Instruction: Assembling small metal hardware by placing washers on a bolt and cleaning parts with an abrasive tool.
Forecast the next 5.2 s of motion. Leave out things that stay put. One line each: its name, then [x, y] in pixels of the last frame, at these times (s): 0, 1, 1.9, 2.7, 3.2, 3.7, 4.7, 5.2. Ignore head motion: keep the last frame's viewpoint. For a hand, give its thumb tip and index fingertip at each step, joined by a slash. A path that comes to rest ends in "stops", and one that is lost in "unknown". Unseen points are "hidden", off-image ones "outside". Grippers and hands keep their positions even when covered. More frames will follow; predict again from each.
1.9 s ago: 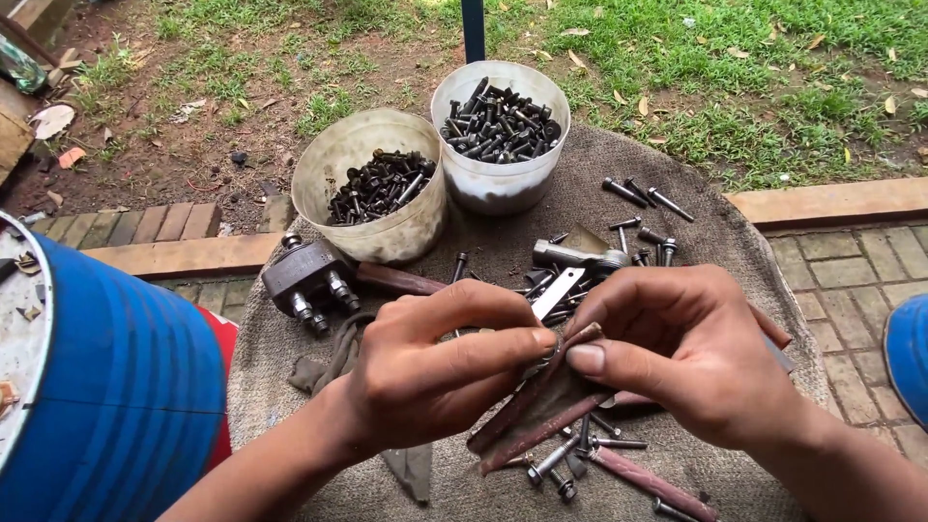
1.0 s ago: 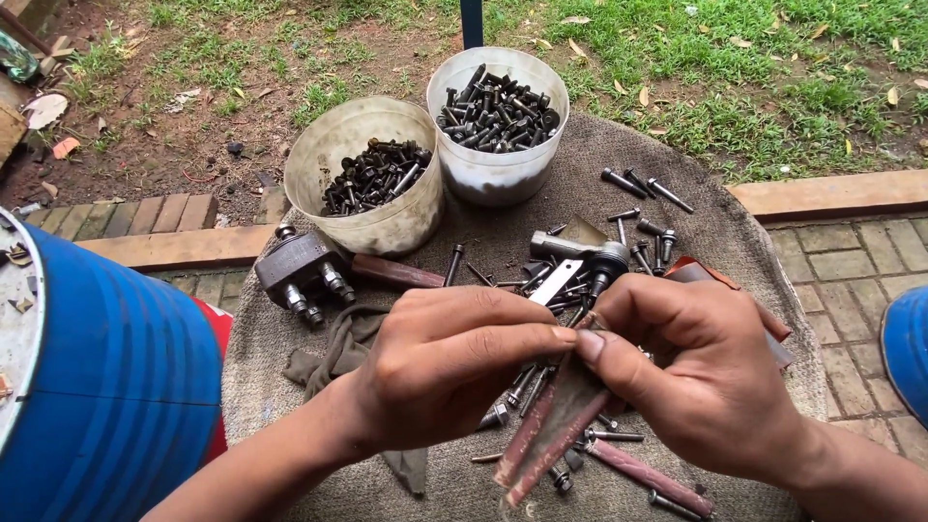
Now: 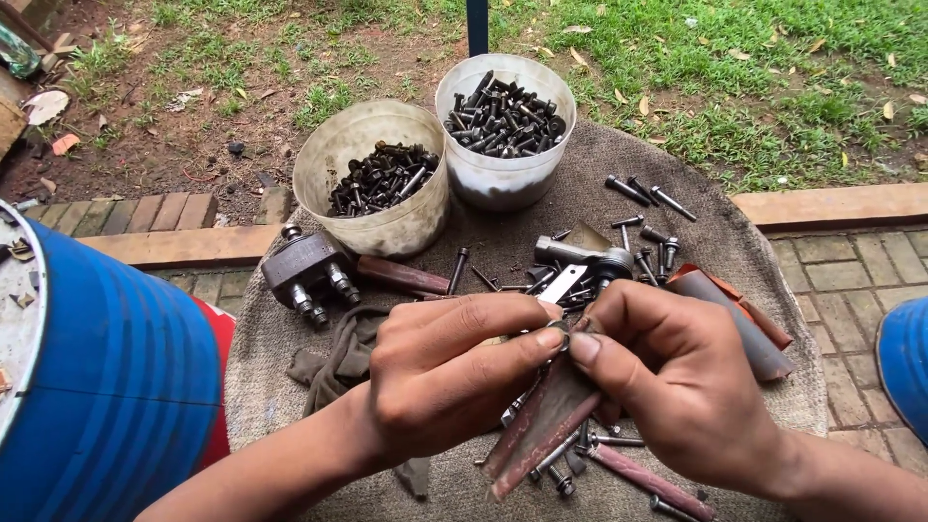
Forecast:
small flanged metal bolt: [557, 335] [561, 341] [553, 335] [561, 339] [565, 344] [563, 332] [566, 325] [559, 314]
folded reddish-brown sandpaper: [548, 412] [546, 410] [567, 383] [579, 400] [582, 403] [579, 394] [581, 388] [579, 385]
left hand: [533, 362]/[551, 337] [549, 372]/[548, 345] [542, 345]/[541, 338] [545, 352]/[552, 335] [549, 351]/[559, 338] [546, 347]/[555, 332] [542, 330]/[558, 317] [542, 324]/[549, 287]
right hand: [575, 340]/[592, 367] [576, 345]/[594, 374] [600, 333]/[588, 341] [580, 349]/[601, 326] [578, 350]/[594, 339] [578, 344]/[609, 319] [586, 327]/[624, 318] [582, 319]/[618, 311]

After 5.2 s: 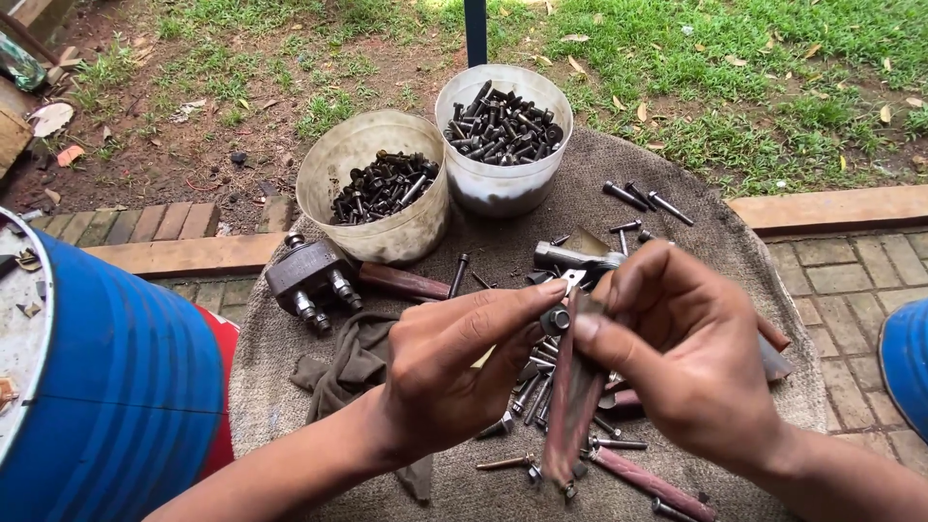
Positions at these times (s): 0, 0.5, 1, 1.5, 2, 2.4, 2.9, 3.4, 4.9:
small flanged metal bolt: [557, 319] [561, 320] [558, 319] [554, 308] [553, 321] [558, 329] [560, 329] [528, 295] [561, 346]
folded reddish-brown sandpaper: [577, 389] [579, 379] [569, 393] [553, 394] [564, 392] [576, 390] [580, 389] [593, 337] [613, 360]
left hand: [540, 328]/[546, 292] [544, 332]/[554, 294] [539, 326]/[552, 302] [535, 317]/[543, 294] [536, 322]/[538, 304] [546, 333]/[547, 310] [541, 335]/[550, 313] [510, 313]/[503, 305] [545, 351]/[549, 333]
right hand: [579, 324]/[615, 315] [582, 311]/[621, 302] [578, 327]/[618, 324] [563, 328]/[605, 319] [574, 330]/[618, 326] [587, 332]/[631, 334] [579, 330]/[626, 323] [598, 313]/[604, 228] [571, 367]/[582, 357]

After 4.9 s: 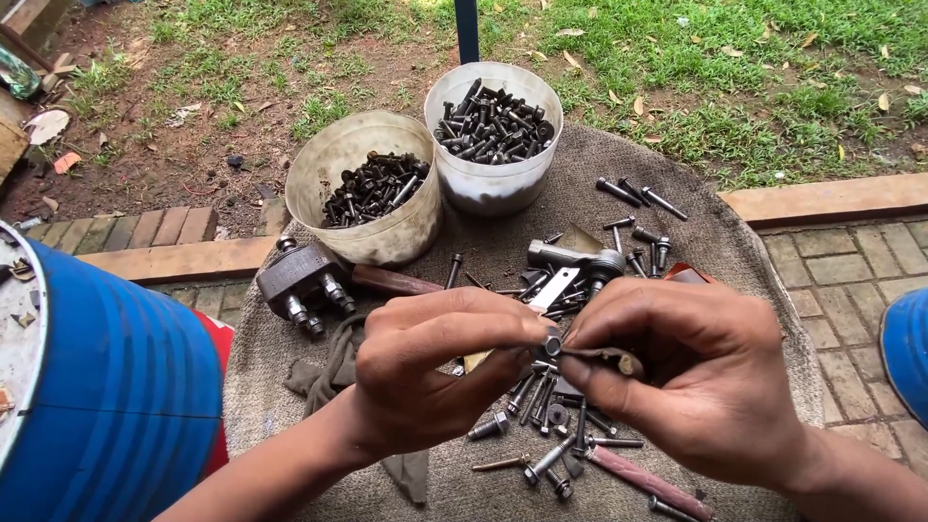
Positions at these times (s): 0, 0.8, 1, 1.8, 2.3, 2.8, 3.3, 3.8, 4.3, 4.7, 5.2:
small flanged metal bolt: [550, 345] [536, 326] [543, 330] [538, 319] [544, 338] [545, 338] [543, 332] [533, 334] [539, 338] stops
folded reddish-brown sandpaper: [603, 358] [599, 347] [604, 343] [590, 350] [608, 314] [578, 295] [566, 298] [552, 308] [555, 317] [556, 317] [559, 284]
left hand: [534, 351]/[537, 333] [526, 340]/[532, 329] [535, 345]/[538, 334] [530, 344]/[529, 317] [534, 361]/[532, 339] [536, 357]/[534, 334] [532, 351]/[531, 339] [522, 353]/[512, 335] [527, 355]/[527, 324] [525, 359]/[520, 332] [529, 362]/[524, 336]
right hand: [561, 366]/[572, 356] [563, 353]/[579, 331] [571, 347]/[603, 327] [579, 357]/[572, 330] [610, 381]/[570, 368] [577, 446]/[560, 369] [567, 377]/[561, 344] [551, 351]/[554, 329] [561, 412]/[550, 363] [567, 442]/[557, 358] [578, 322]/[570, 301]

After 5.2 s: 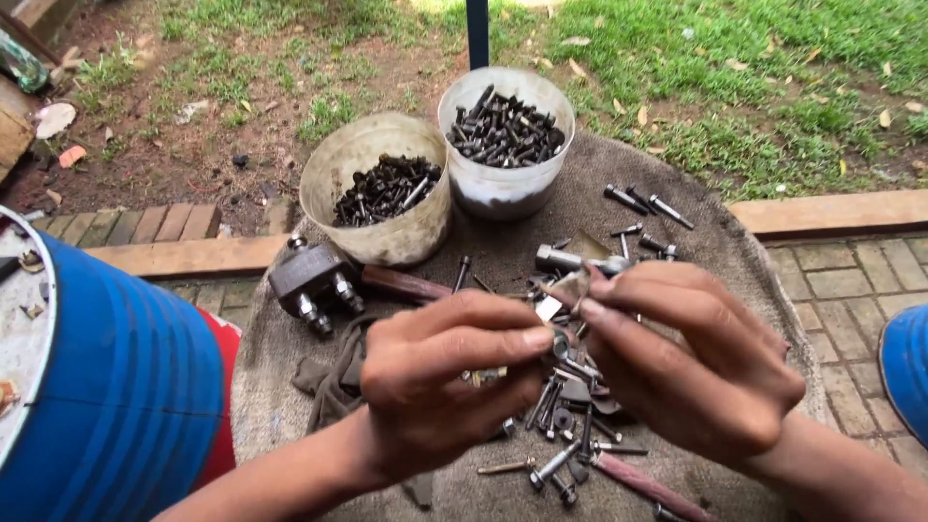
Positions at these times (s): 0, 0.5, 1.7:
small flanged metal bolt: [557, 344] [562, 367] [553, 354]
folded reddish-brown sandpaper: [577, 290] [578, 311] [595, 349]
left hand: [546, 366]/[543, 340] [560, 379]/[550, 361] [546, 369]/[542, 344]
right hand: [596, 328]/[588, 307] [595, 412]/[585, 364] [625, 350]/[617, 341]

